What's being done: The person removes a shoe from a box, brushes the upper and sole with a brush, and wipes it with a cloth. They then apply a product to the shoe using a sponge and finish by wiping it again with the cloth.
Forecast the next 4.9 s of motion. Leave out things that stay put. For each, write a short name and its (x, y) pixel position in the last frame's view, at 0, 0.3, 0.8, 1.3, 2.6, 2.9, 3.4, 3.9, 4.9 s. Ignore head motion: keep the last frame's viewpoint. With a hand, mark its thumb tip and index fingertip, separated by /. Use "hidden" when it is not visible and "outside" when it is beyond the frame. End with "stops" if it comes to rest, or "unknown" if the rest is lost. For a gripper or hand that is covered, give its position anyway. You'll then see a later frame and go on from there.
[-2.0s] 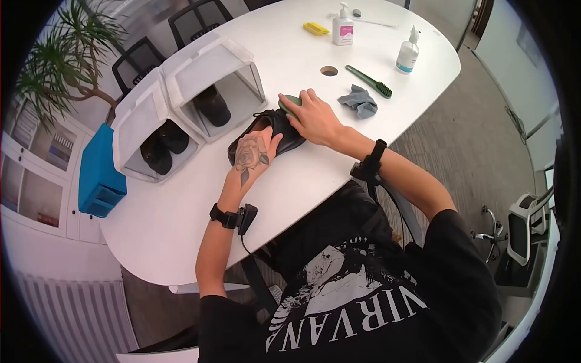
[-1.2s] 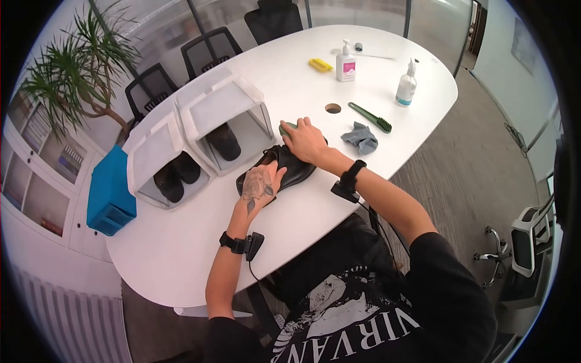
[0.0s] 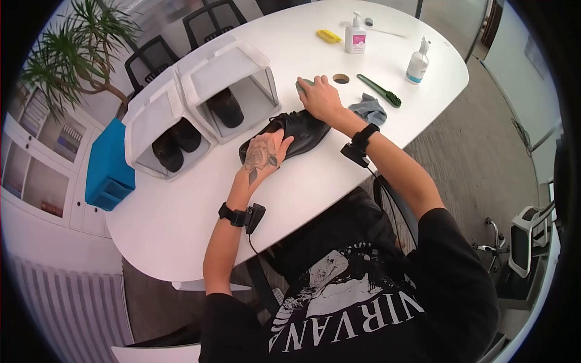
black leather lace-up shoe: (290, 135) (291, 134) (290, 134) (291, 133) (296, 152) (288, 159) (285, 158) (268, 167) (269, 170)
green oval scrub brush: (305, 87) (325, 115) (326, 110) (322, 96) (313, 130) (294, 146) (275, 141) (256, 155) (238, 156)
left hand: (291, 138)/(275, 145) (292, 138)/(275, 144) (289, 138)/(272, 144) (294, 137)/(275, 144) (271, 135)/(265, 148) (254, 130)/(256, 146) (252, 130)/(250, 145) (253, 129)/(253, 141) (248, 130)/(258, 138)
right hand: (302, 94)/(300, 78) (323, 130)/(317, 107) (321, 120)/(319, 100) (317, 106)/(318, 87) (317, 137)/(300, 116) (295, 152)/(279, 133) (279, 149)/(261, 134) (265, 163)/(240, 150) (248, 166)/(224, 157)

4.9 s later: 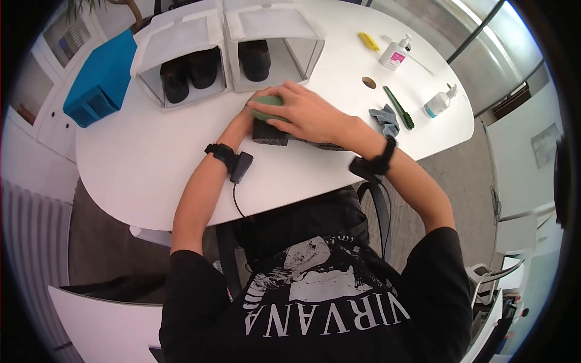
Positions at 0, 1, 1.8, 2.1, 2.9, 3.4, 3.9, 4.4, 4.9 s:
black leather lace-up shoe: (280, 135) (295, 129) (279, 135) (275, 127) (313, 125) (317, 128) (299, 136) (300, 136) (304, 131)
green oval scrub brush: (268, 107) (298, 106) (262, 102) (295, 123) (370, 130) (356, 111) (350, 116) (345, 123) (330, 90)
left hand: (276, 88)/(281, 100) (273, 87)/(272, 100) (267, 86)/(278, 99) (272, 89)/(267, 102) (277, 80)/(264, 97) (293, 91)/(273, 95) (274, 113)/(275, 105) (280, 110)/(278, 112) (284, 113)/(283, 111)
right hand: (274, 121)/(253, 102) (301, 117)/(285, 96) (266, 116)/(251, 98) (301, 140)/(279, 120) (372, 129)/(367, 107) (356, 112)/(356, 97) (343, 125)/(346, 104) (338, 134)/(341, 112) (323, 97)/(327, 80)

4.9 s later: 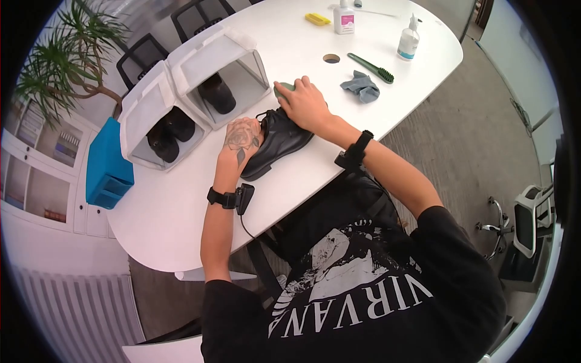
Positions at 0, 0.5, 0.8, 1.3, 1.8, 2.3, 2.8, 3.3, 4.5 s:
green oval scrub brush: (284, 91) (291, 96) (294, 97) (294, 79) (294, 84) (308, 105) (316, 96) (311, 85) (285, 95)
right hand: (281, 100)/(278, 83) (288, 106)/(283, 89) (294, 109)/(288, 91) (293, 87)/(290, 73) (293, 95)/(288, 78) (306, 118)/(298, 98) (312, 107)/(305, 87) (308, 90)/(306, 75) (285, 108)/(277, 90)

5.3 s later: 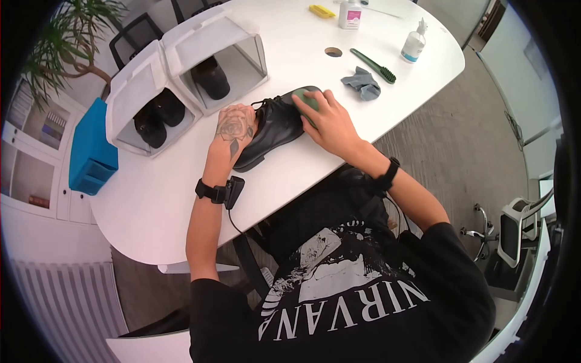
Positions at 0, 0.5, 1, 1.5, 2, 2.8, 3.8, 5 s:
black leather lace-up shoe: (274, 126) (272, 128) (270, 127) (272, 127) (272, 127) (269, 125) (283, 128) (269, 141)
green oval scrub brush: (306, 102) (298, 91) (284, 78) (287, 76) (303, 91) (293, 73) (307, 103) (235, 127)
left hand: (246, 123)/(249, 114) (243, 116)/(240, 116) (246, 116)/(243, 118) (245, 118)/(245, 115) (234, 122)/(239, 116) (250, 113)/(241, 112) (260, 131)/(259, 124) (241, 101)/(256, 107)
right hand: (304, 120)/(297, 99) (296, 105)/(290, 87) (282, 90)/(278, 75) (286, 89)/(282, 74) (302, 104)/(296, 85) (292, 82)/(287, 69) (310, 108)/(296, 88) (251, 139)/(224, 130)

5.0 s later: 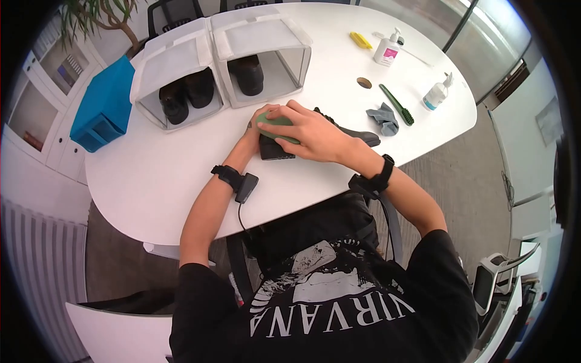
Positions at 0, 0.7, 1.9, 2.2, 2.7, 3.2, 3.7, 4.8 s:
black leather lace-up shoe: (290, 148) (286, 146) (307, 135) (301, 141) (312, 135) (312, 137) (314, 137) (317, 146)
green oval scrub brush: (275, 125) (291, 128) (353, 125) (317, 126) (369, 109) (345, 120) stops
grey-blue cloth: (383, 119) (383, 119) (383, 119) (383, 119) (383, 119) (381, 119) (383, 111) (304, 141)
left hand: (276, 103)/(287, 113) (273, 107)/(280, 118) (270, 103)/(267, 122) (273, 101)/(264, 121) (272, 101)/(266, 123) (270, 102)/(266, 124) (270, 100)/(261, 122) (283, 101)/(264, 119)
right hand: (286, 141)/(264, 124) (299, 144)/(279, 127) (356, 134)/(346, 114) (321, 141)/(305, 122) (380, 95)/(371, 101) (379, 109)/(378, 100) (396, 116)/(388, 108) (326, 157)/(311, 151)

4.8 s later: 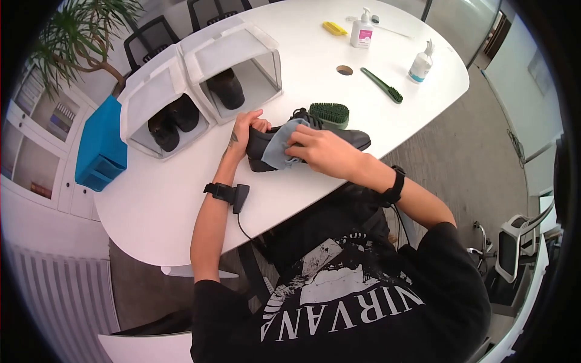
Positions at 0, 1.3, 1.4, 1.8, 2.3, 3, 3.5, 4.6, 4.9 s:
black leather lace-up shoe: (302, 145) (309, 152) (309, 153) (312, 154) (305, 156) (305, 158) (304, 160) (310, 157) (308, 154)
grey-blue cloth: (283, 145) (259, 169) (265, 179) (254, 177) (351, 130) (346, 131) (352, 138) (312, 173) (314, 168)
left hand: (260, 109)/(245, 131) (277, 147)/(273, 136) (281, 146)/(277, 134) (277, 152)/(272, 142) (275, 151)/(267, 143) (264, 157)/(254, 153) (266, 156)/(254, 156) (288, 147)/(274, 145) (287, 147)/(275, 145)
right hand: (311, 156)/(294, 153) (285, 185)/(274, 177) (287, 194)/(277, 187) (273, 193)/(267, 188) (362, 139)/(353, 130) (346, 140)/(335, 136) (354, 152)/(347, 146) (324, 184)/(310, 175) (318, 182)/(309, 168)

